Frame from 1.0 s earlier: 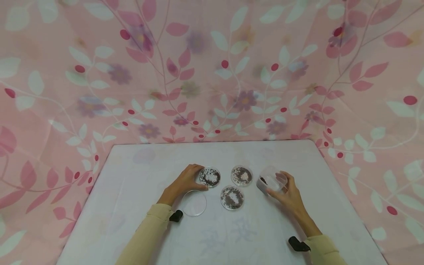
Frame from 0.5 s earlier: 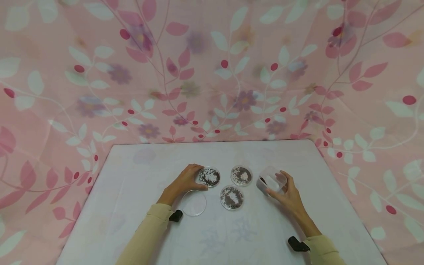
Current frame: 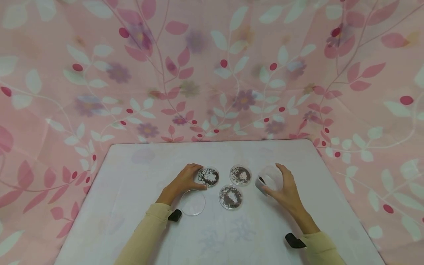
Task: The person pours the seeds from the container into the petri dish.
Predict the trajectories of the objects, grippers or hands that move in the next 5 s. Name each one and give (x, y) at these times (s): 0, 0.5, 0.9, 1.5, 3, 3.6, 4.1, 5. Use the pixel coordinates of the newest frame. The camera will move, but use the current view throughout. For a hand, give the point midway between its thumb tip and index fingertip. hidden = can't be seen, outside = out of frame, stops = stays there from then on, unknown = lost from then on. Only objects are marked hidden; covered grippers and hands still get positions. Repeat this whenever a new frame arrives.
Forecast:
clear round petri dish lid: (193, 202) (193, 202) (193, 202) (192, 203) (229, 168) (231, 170) (229, 170) (211, 172)
right hand: (268, 178) (222, 187) (195, 206) (189, 206) (227, 168) (226, 170) (224, 170) (206, 170)

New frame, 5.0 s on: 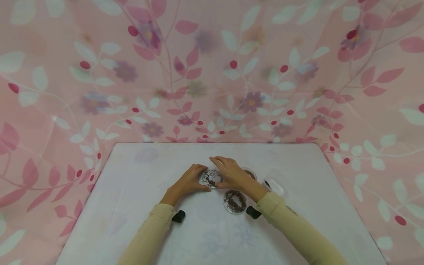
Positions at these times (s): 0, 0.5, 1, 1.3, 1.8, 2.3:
right hand: (211, 172) (207, 176) (203, 178) stops

